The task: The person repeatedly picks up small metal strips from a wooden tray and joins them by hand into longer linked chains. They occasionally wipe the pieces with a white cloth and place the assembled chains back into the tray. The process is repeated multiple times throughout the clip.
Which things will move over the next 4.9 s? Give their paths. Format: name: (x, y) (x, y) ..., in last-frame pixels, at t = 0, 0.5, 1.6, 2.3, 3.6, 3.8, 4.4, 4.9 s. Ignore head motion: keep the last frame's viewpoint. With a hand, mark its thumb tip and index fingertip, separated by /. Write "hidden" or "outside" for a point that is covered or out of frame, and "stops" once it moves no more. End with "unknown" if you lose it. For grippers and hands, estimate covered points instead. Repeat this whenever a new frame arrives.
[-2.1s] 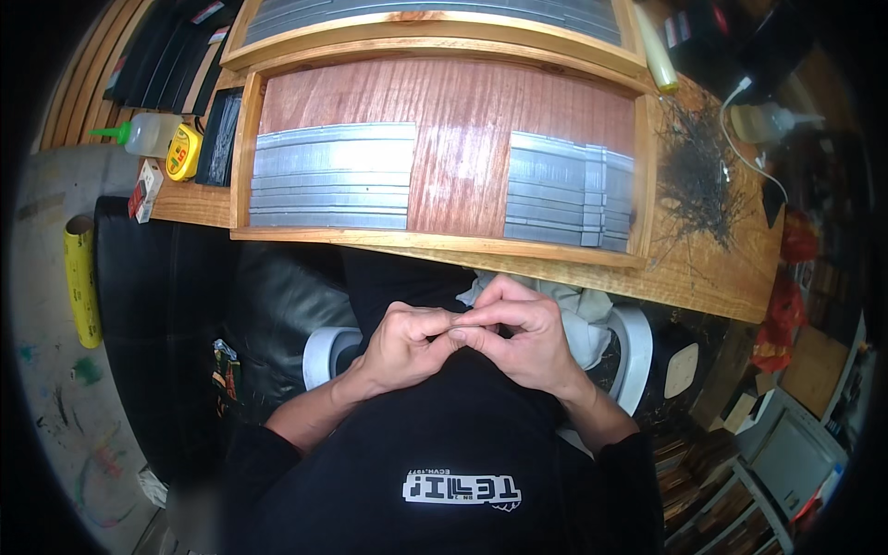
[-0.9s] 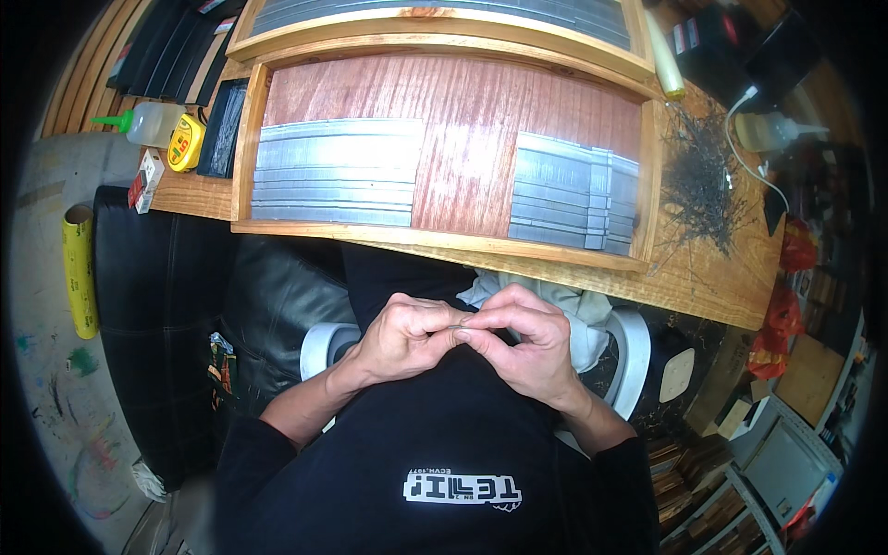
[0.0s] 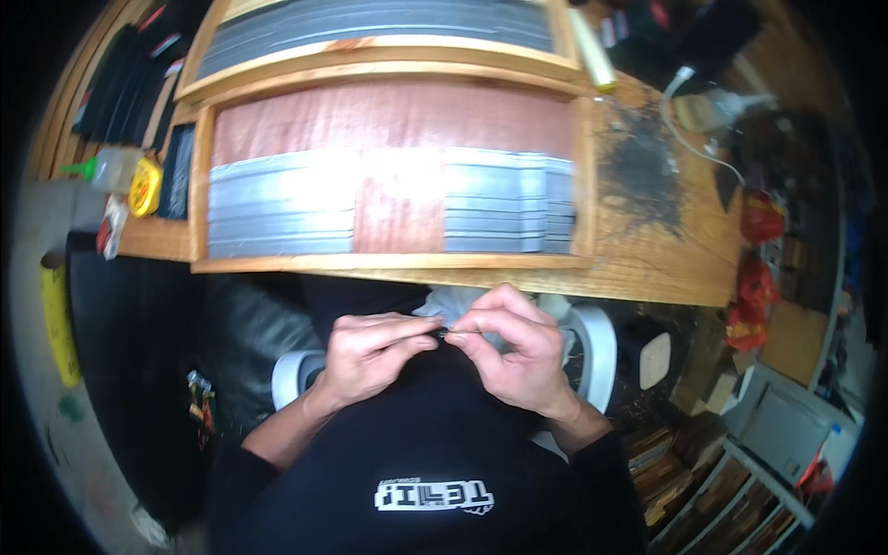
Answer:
small stack of gray metal strips: (434, 333) (442, 313) (441, 327) (416, 338) (415, 342) (415, 343) (417, 340) (426, 337)
left hand: (430, 340)/(435, 319) (454, 317)/(464, 291) (455, 314)/(463, 315) (426, 342)/(431, 326) (432, 349)/(434, 333) (434, 349)/(436, 334) (432, 347)/(434, 332) (435, 342)/(439, 327)
right hand: (458, 335)/(461, 325) (612, 277)/(625, 265) (447, 299)/(437, 293) (416, 348)/(410, 328) (425, 345)/(430, 336) (425, 345)/(432, 336) (427, 343)/(434, 333) (457, 337)/(465, 330)

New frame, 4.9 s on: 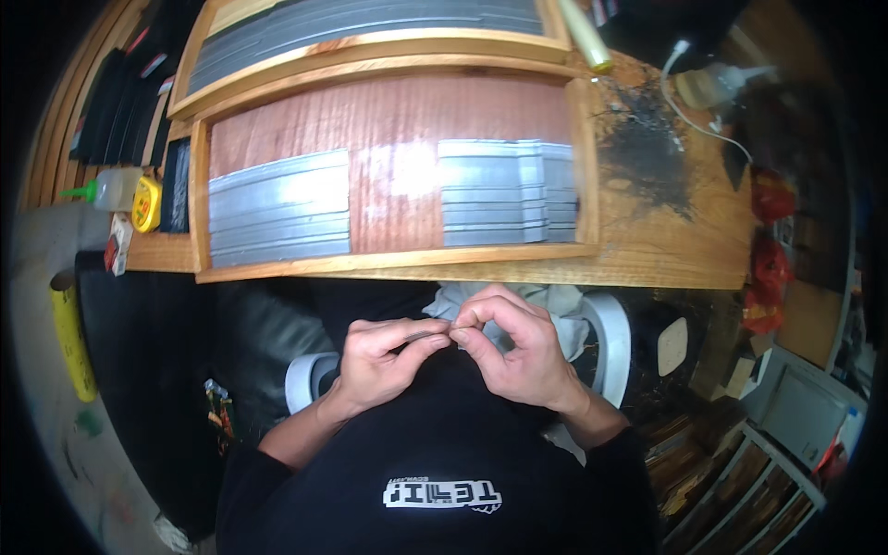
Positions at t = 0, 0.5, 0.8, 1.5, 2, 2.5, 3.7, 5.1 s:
small stack of gray metal strips: (430, 334) (446, 329) (447, 316) (434, 321) (404, 338) (406, 338) (417, 343) (417, 344)
left hand: (441, 339)/(444, 324) (453, 323)/(468, 300) (444, 298)/(463, 280) (451, 315)/(456, 314) (420, 344)/(423, 328) (425, 346)/(430, 333) (433, 350)/(440, 344) (431, 352)/(435, 340)
right hand: (461, 333)/(468, 326) (474, 333)/(481, 322) (448, 321)/(444, 298) (437, 303)/(431, 297) (404, 345)/(400, 328) (409, 343)/(408, 327) (421, 349)/(418, 332) (424, 353)/(421, 337)

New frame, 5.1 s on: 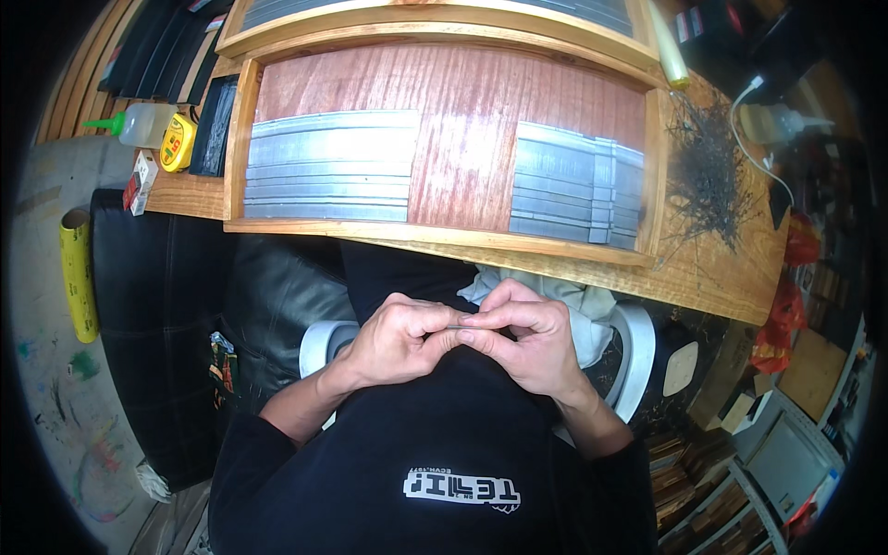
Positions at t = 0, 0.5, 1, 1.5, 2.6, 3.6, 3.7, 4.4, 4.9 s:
small stack of gray metal strips: (457, 327) (457, 328) (457, 328) (457, 328) (454, 330) (461, 332) (471, 325) (462, 119) (476, 121)
left hand: (469, 338)/(474, 326) (466, 337)/(477, 321) (463, 336)/(474, 320) (466, 338)/(480, 317) (467, 342)/(476, 329) (454, 333)/(480, 319) (458, 320)/(493, 304) (481, 133)/(495, 127) (486, 139)/(500, 125)
right hand: (463, 338)/(464, 321) (463, 336)/(465, 322) (462, 336)/(464, 322) (460, 335)/(464, 322) (458, 337)/(464, 327) (463, 338)/(469, 327) (469, 332)/(473, 309) (467, 130)/(467, 109) (478, 128)/(471, 103)

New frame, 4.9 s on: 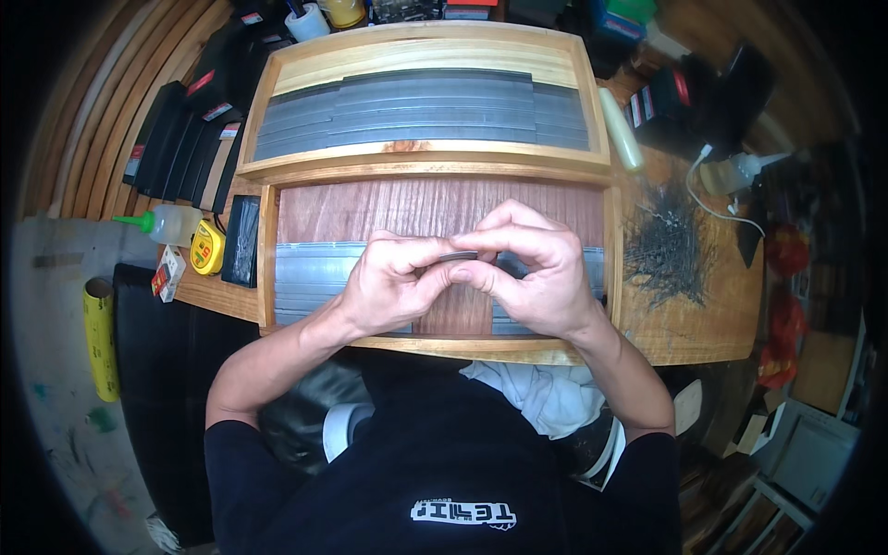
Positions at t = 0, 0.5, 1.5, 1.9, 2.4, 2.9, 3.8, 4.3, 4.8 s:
right hand: (459, 266)/(453, 247) (459, 266)/(457, 254) (460, 266)/(461, 256) (472, 265)/(479, 252) (475, 262)/(481, 255) (479, 258)/(483, 250) (485, 250)/(489, 243) (546, 246)/(541, 240) (472, 261)/(466, 242)

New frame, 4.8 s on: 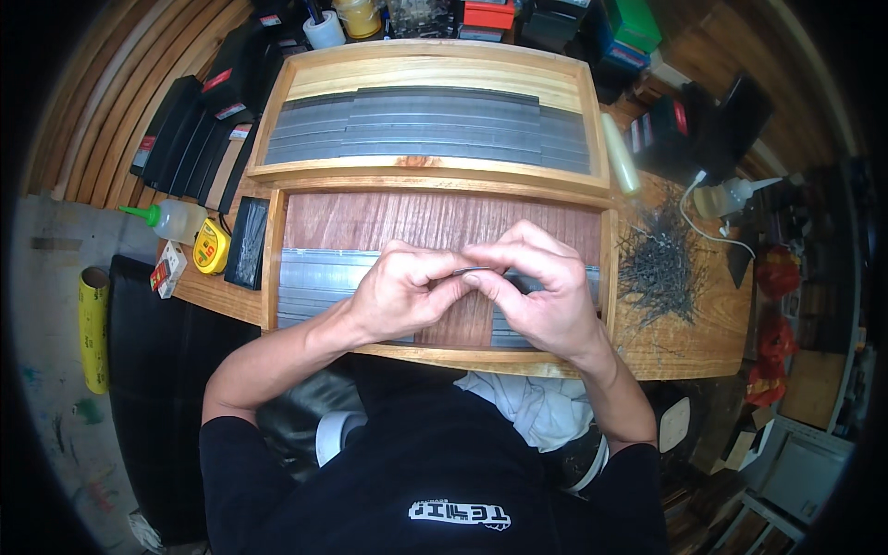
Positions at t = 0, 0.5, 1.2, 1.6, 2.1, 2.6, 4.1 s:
left hand: (471, 283)/(481, 267) (472, 279)/(468, 286) (473, 281)/(482, 274) (469, 286)/(476, 276) (468, 288)/(477, 272) (470, 286)/(472, 282) (475, 280)/(486, 264)

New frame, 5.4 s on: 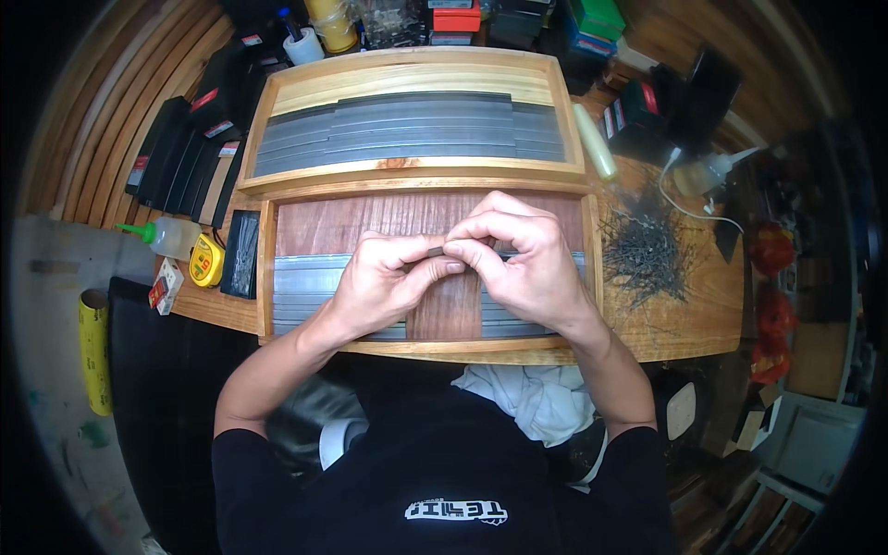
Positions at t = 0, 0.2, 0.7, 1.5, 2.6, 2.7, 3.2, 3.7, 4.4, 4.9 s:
small stack of gray metal strips: (437, 251) (442, 256) (439, 257) (435, 258) (439, 258) (439, 258) (440, 259) (446, 257) (431, 229) (471, 395)
left hand: (457, 267)/(469, 248) (459, 263)/(467, 254) (451, 267)/(455, 266) (450, 265)/(462, 254) (454, 262)/(453, 271) (454, 264)/(451, 272) (454, 264)/(449, 275) (458, 268)/(464, 260) (440, 245)/(451, 236) (480, 399)/(490, 390)
right hand: (461, 251)/(454, 243) (458, 256)/(447, 244) (450, 259)/(441, 248) (445, 257)/(437, 246) (445, 263)/(441, 250) (445, 264)/(441, 251) (444, 262)/(442, 247) (454, 265)/(448, 248) (442, 248)/(462, 208) (482, 437)/(474, 430)

